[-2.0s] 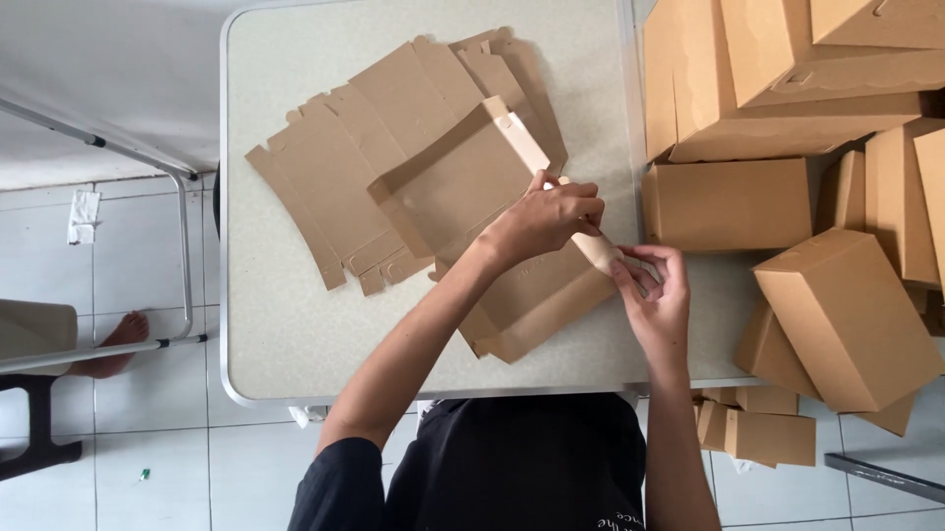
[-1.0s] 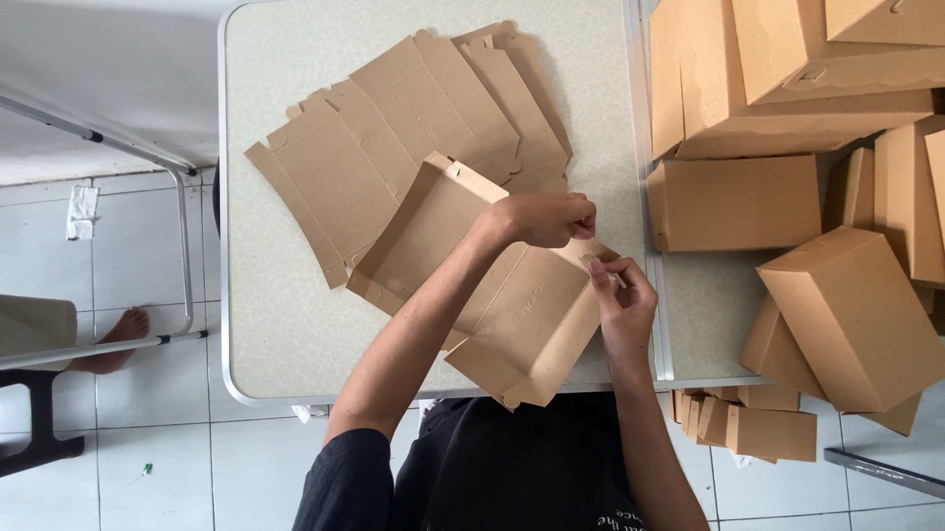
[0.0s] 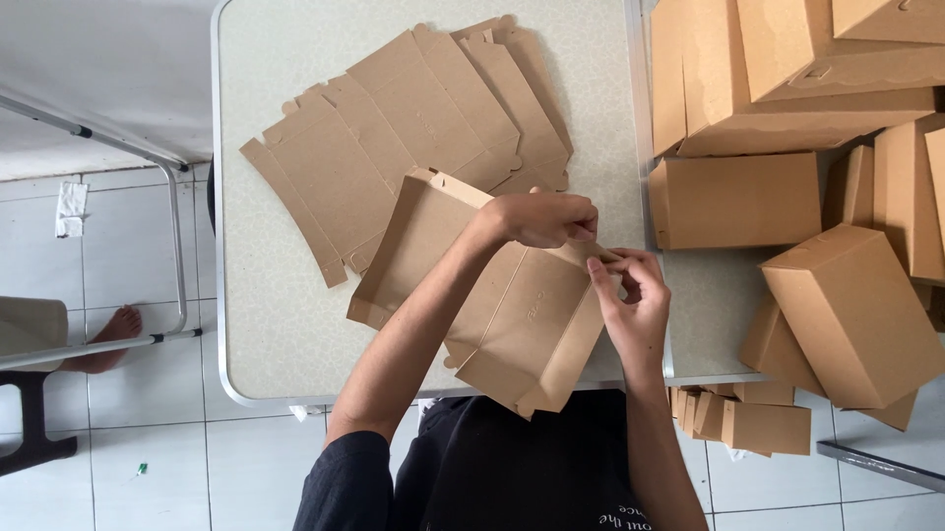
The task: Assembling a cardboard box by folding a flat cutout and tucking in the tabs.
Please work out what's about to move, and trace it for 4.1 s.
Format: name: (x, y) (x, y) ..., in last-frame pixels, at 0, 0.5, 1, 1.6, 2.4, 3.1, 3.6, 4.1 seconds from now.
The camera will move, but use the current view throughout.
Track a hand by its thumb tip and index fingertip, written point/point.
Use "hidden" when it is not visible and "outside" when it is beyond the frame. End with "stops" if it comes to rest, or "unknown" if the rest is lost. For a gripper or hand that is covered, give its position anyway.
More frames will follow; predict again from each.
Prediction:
brown cardboard box cutout: (483, 292) (486, 300) (478, 295) (485, 304) (500, 293) (496, 278) (518, 275) (495, 268)
left hand: (588, 234)/(570, 238) (578, 246)/(590, 249) (565, 249)/(581, 252) (582, 265)/(583, 250) (597, 258)/(588, 240) (570, 207)/(583, 209) (514, 163)/(513, 163) (630, 318)/(618, 246)
right hand: (588, 264)/(594, 276) (597, 266)/(614, 263) (592, 270)/(595, 269) (596, 269)/(623, 269) (602, 256)/(623, 247) (603, 279)/(603, 238) (617, 287)/(687, 241) (621, 280)/(627, 248)

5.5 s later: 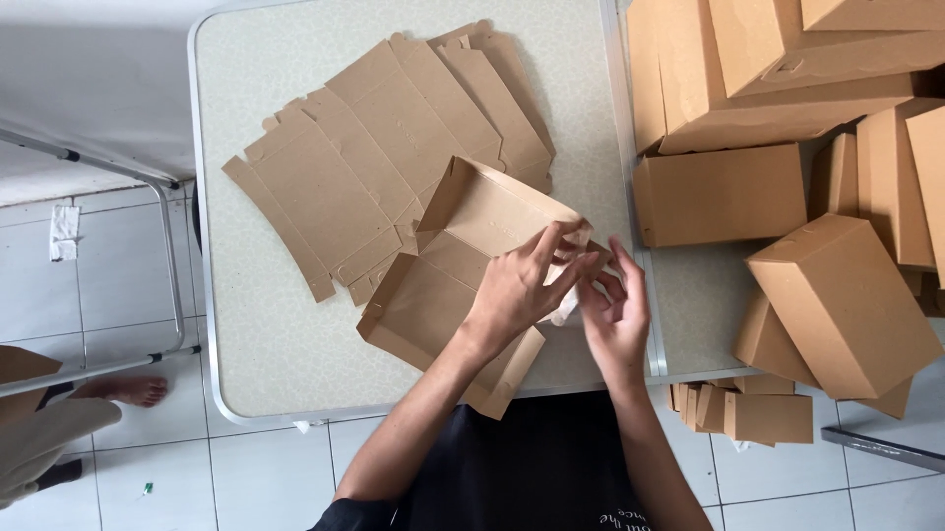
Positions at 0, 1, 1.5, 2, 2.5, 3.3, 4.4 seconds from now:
brown cardboard box cutout: (470, 279) (562, 292) (573, 293) (562, 264) (496, 172) (552, 191) (549, 196)
left hand: (590, 262)/(578, 226) (501, 216)/(504, 175) (480, 212)/(479, 169) (437, 224)/(432, 220) (410, 251)/(391, 227) (477, 275)/(480, 275) (485, 280)/(487, 286)
right hand: (573, 286)/(615, 240) (558, 182)/(543, 164) (519, 183)/(503, 179) (504, 227)/(497, 213) (478, 306)/(462, 269) (505, 302)/(491, 284) (509, 302)/(498, 291)

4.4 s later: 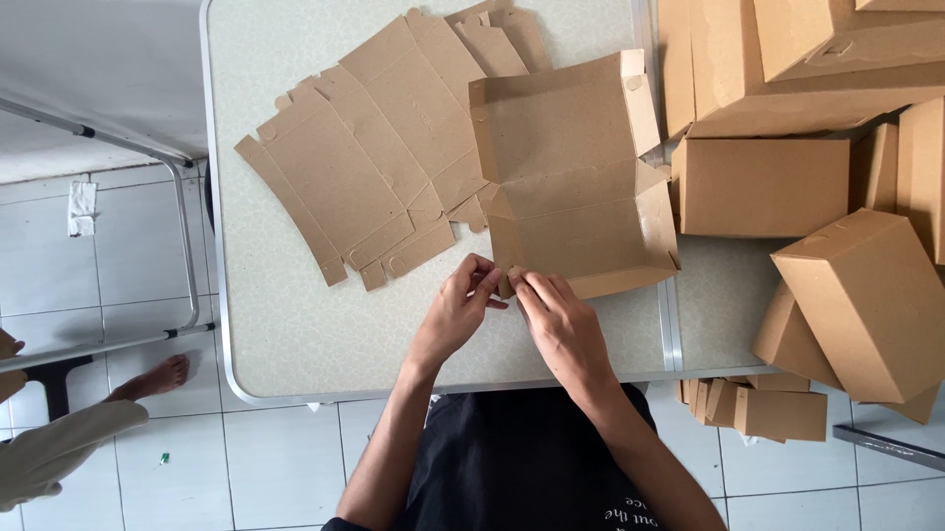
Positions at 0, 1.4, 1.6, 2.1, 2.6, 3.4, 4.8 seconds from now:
brown cardboard box cutout: (569, 186) (568, 185) (563, 187) (490, 214) (481, 221) stops
left hand: (499, 272)/(501, 278) (515, 271)/(509, 265) (499, 267)/(524, 264) (553, 288)/(537, 292) (562, 285)/(556, 285) (557, 281)/(556, 281) (552, 243)/(556, 185)
right hand: (523, 295)/(512, 284) (531, 301)/(529, 272) (539, 306)/(535, 283) (553, 297)/(571, 299) (570, 298)/(604, 292) (582, 295)/(580, 283) (619, 167)/(592, 125)

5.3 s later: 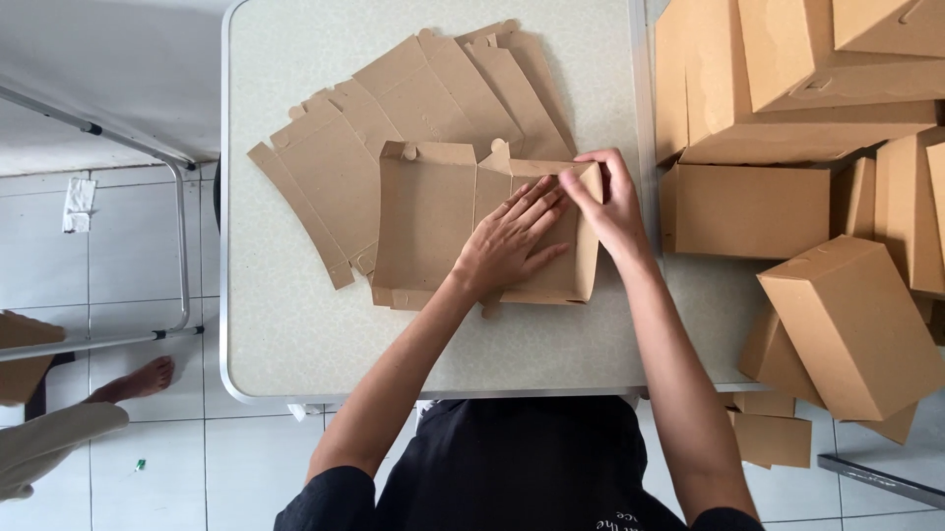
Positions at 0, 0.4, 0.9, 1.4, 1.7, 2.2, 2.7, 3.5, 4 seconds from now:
left hand: (571, 252)/(566, 204) (565, 251)/(565, 203) (566, 250)/(562, 209) (567, 253)/(565, 210) (567, 247)/(572, 194) (570, 245)/(581, 191) (570, 248)/(580, 193) (571, 249)/(581, 196) (491, 234)/(494, 211)
right hand: (560, 177)/(575, 162) (539, 177)/(539, 167) (540, 179)/(544, 174) (502, 170)/(546, 185) (564, 155)/(596, 190) (584, 221)/(584, 189) (599, 273)/(586, 233) (576, 302)/(587, 253) (572, 323)/(610, 252)

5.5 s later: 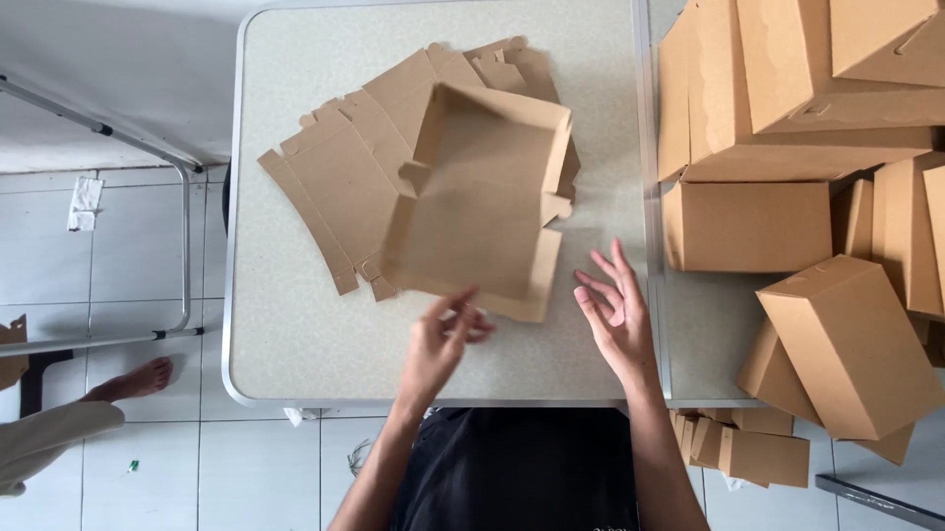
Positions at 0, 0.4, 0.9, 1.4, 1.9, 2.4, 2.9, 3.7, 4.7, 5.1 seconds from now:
brown cardboard box cutout: (478, 199) (490, 229) (489, 226) (487, 227) (483, 228) (489, 226) (490, 211) (494, 209) (505, 202) (512, 200)
left hand: (470, 309)/(475, 288) (530, 322)/(526, 302) (552, 317)/(534, 242) (550, 307)/(532, 242) (526, 346)/(519, 273) (498, 312)/(490, 319) (488, 298)/(499, 298) (518, 312)/(533, 311) (468, 335)/(477, 320) (470, 323)/(478, 302)
right hand: (575, 291)/(617, 239) (571, 264)/(605, 222) (536, 275)/(539, 236) (557, 298)/(555, 271) (543, 346)/(547, 284) (566, 311)/(579, 315) (570, 294)/(606, 273) (554, 323)/(570, 301) (565, 319)/(566, 301) (568, 312)/(571, 290)

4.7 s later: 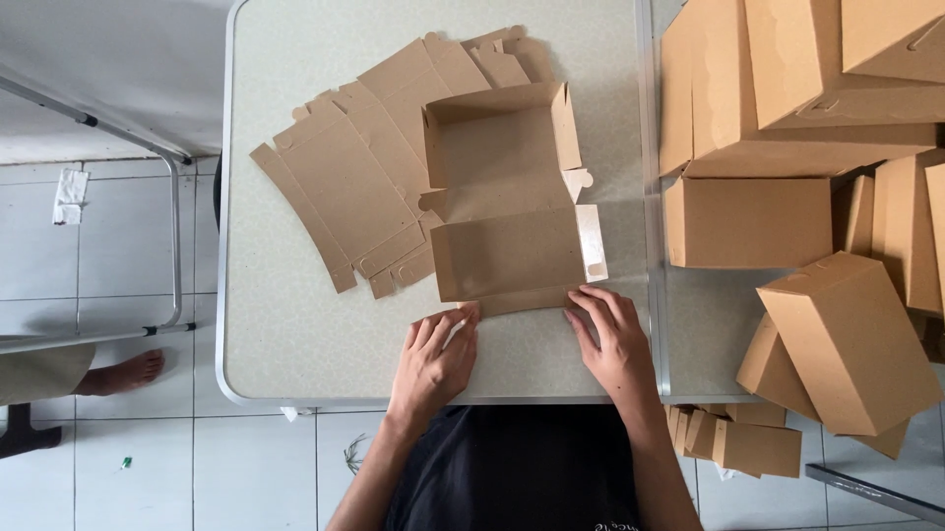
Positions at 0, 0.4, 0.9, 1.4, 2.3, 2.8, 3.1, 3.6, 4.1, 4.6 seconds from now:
brown cardboard box cutout: (506, 198) (514, 195) (519, 192) (515, 192) (494, 282) (498, 268) (490, 265) (478, 250) (472, 243) (467, 241)
left hand: (470, 333)/(478, 317) (472, 321)/(479, 299) (492, 314)/(484, 270) (459, 297)/(462, 273) (551, 384)/(523, 367) (548, 378)/(533, 354) (557, 358)/(526, 356) (550, 331)/(531, 333) (559, 324)/(558, 315) (556, 302)/(557, 301)
right hand: (567, 316)/(568, 298) (570, 309)/(574, 287) (550, 309)/(559, 273) (610, 295)/(625, 261) (613, 278)/(620, 272) (628, 241)/(636, 247) (606, 248)/(607, 246) (572, 306)/(587, 253) (585, 297)/(571, 301) (580, 298)/(574, 287)

